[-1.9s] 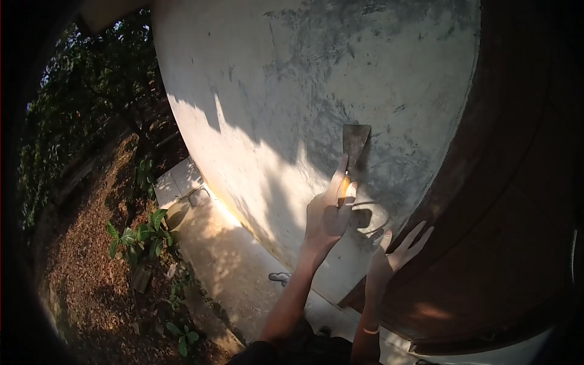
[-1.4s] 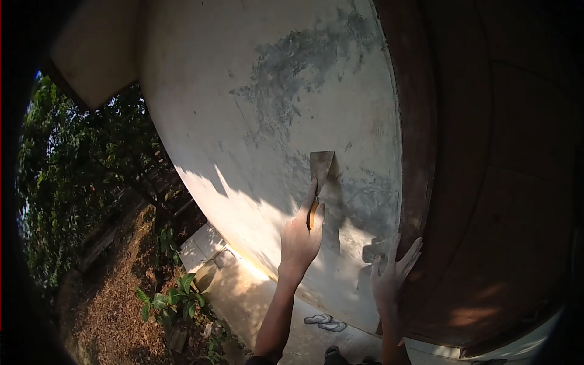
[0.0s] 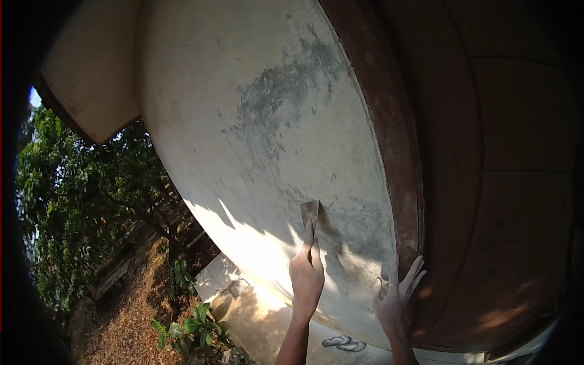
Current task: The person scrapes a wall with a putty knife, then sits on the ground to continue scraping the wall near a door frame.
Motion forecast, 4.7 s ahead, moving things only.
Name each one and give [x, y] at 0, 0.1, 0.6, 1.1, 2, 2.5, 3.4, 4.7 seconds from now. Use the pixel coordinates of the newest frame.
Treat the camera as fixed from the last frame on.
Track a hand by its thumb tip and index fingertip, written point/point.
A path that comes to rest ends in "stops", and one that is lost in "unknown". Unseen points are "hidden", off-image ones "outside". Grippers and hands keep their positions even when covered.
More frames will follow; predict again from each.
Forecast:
putty knife with orange handle: [309, 227] [311, 230] [306, 226] [311, 231] [307, 224] [306, 223] [308, 230] [355, 307]
left hand: [315, 245]/[309, 225] [316, 246]/[309, 226] [311, 243]/[307, 222] [317, 249]/[310, 229] [317, 247]/[303, 222] [317, 246]/[306, 225] [315, 250]/[303, 227] [356, 313]/[361, 311]
right hand: [380, 284]/[394, 257] [375, 283]/[387, 256] [373, 265]/[369, 251] [377, 266]/[370, 252] [385, 270]/[373, 253] [383, 267]/[374, 253] [381, 266]/[377, 255] [373, 311]/[370, 307]

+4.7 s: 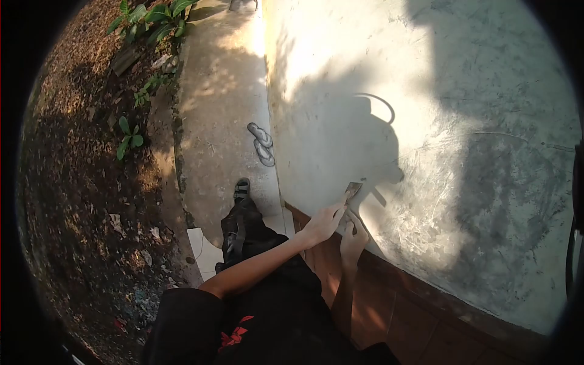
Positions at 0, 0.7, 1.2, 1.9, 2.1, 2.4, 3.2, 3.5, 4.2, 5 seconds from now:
putty knife with orange handle: [347, 199] [334, 211] [322, 210] [315, 217] [317, 228] [312, 222] [312, 220] [308, 218] [304, 218] [304, 212]
left hand: [342, 209]/[343, 206] [332, 220]/[333, 208] [324, 217]/[324, 210] [316, 222]/[317, 217] [316, 230]/[317, 223] [311, 224]/[311, 219] [312, 223]/[313, 221] [308, 220]/[310, 222] [303, 220]/[305, 225] [302, 215]/[305, 213]
right hand: [351, 223]/[352, 213] [339, 224]/[339, 217] [337, 226]/[336, 219] [311, 173]/[312, 170] [299, 166]/[300, 164] [293, 179]/[295, 178] [289, 172]/[289, 172] [289, 174]/[289, 174] [286, 176]/[287, 176] [289, 178]/[291, 178]

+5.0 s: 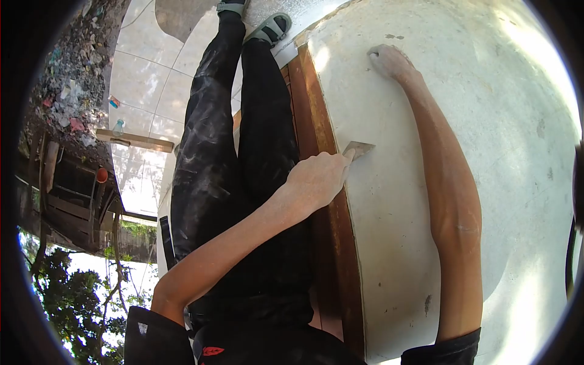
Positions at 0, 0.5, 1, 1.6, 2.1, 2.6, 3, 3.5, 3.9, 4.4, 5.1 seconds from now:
putty knife with orange handle: [349, 156] [350, 172] [359, 163] [350, 189] [357, 173] [355, 177] [352, 182] [348, 180] [339, 181] [349, 180] [342, 177]
left hand: [343, 162]/[344, 152] [340, 180]/[353, 159] [345, 183]/[357, 157] [334, 202]/[351, 174] [339, 195]/[354, 167] [329, 199]/[353, 170] [321, 197]/[352, 170] [319, 192]/[353, 172] [309, 192]/[343, 173] [316, 188]/[353, 172] [312, 184]/[348, 170]
right hand: [376, 57]/[374, 57] [380, 46]/[376, 47] [379, 42]/[375, 43] [384, 57]/[379, 57] [376, 67]/[374, 62] [373, 103]/[369, 89] [379, 136]/[374, 113] unknown

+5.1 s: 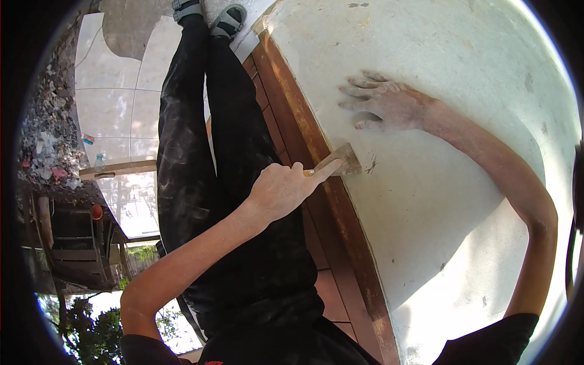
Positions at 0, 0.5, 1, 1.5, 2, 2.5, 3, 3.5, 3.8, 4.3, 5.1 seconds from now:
putty knife with orange handle: [333, 165] [333, 166] [336, 163] [338, 162] [349, 160] [329, 168] [341, 164] [342, 164] [342, 162] [325, 167] [330, 170]
left hand: [303, 179]/[337, 157] [306, 183]/[335, 160] [311, 179]/[341, 156] [308, 177]/[340, 155] [316, 176]/[350, 153] [303, 181]/[336, 159] [311, 181]/[341, 157] [313, 181]/[343, 155] [309, 183]/[341, 157] [302, 183]/[332, 159] [307, 187]/[335, 162]
right hand: [357, 125]/[343, 103] [358, 118]/[344, 96] [356, 118]/[344, 95] [356, 114]/[346, 92] unknown

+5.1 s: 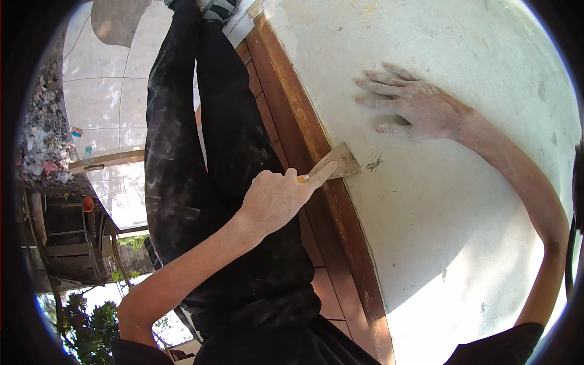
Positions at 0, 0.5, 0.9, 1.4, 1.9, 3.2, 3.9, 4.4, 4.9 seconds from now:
putty knife with orange handle: [329, 166] [342, 155] [353, 150] [337, 157] [329, 161] [344, 154] [340, 158] [333, 165] [332, 169]
left hand: [303, 183]/[335, 158] [311, 177]/[343, 148] [317, 172]/[350, 144] [306, 176]/[338, 149] [302, 179]/[334, 151] [308, 174]/[342, 148] [308, 176]/[341, 151] [299, 183]/[333, 158] [305, 188]/[335, 161]

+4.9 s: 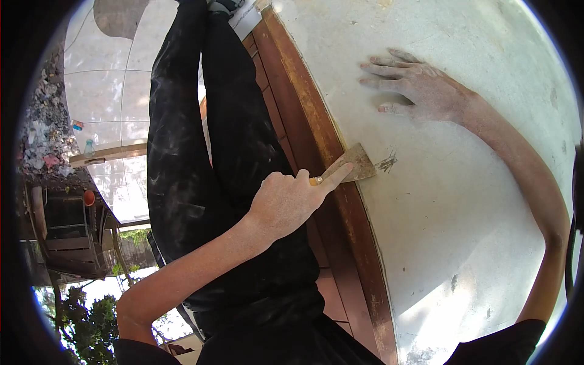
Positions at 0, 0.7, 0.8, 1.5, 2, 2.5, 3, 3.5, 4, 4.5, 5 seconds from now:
putty knife with orange handle: [345, 169] [338, 170] [350, 163] [337, 174] [350, 167] [338, 169] [352, 165] [362, 160] [343, 168] [350, 169] [362, 163]
left hand: [315, 187]/[348, 160] [310, 186]/[343, 160] [316, 183]/[350, 157] [304, 192]/[339, 166] [316, 189]/[349, 161] [302, 188]/[338, 161] [317, 185]/[354, 160] [326, 181]/[359, 155] [315, 186]/[349, 160] [316, 187]/[350, 162] [326, 184]/[361, 159]

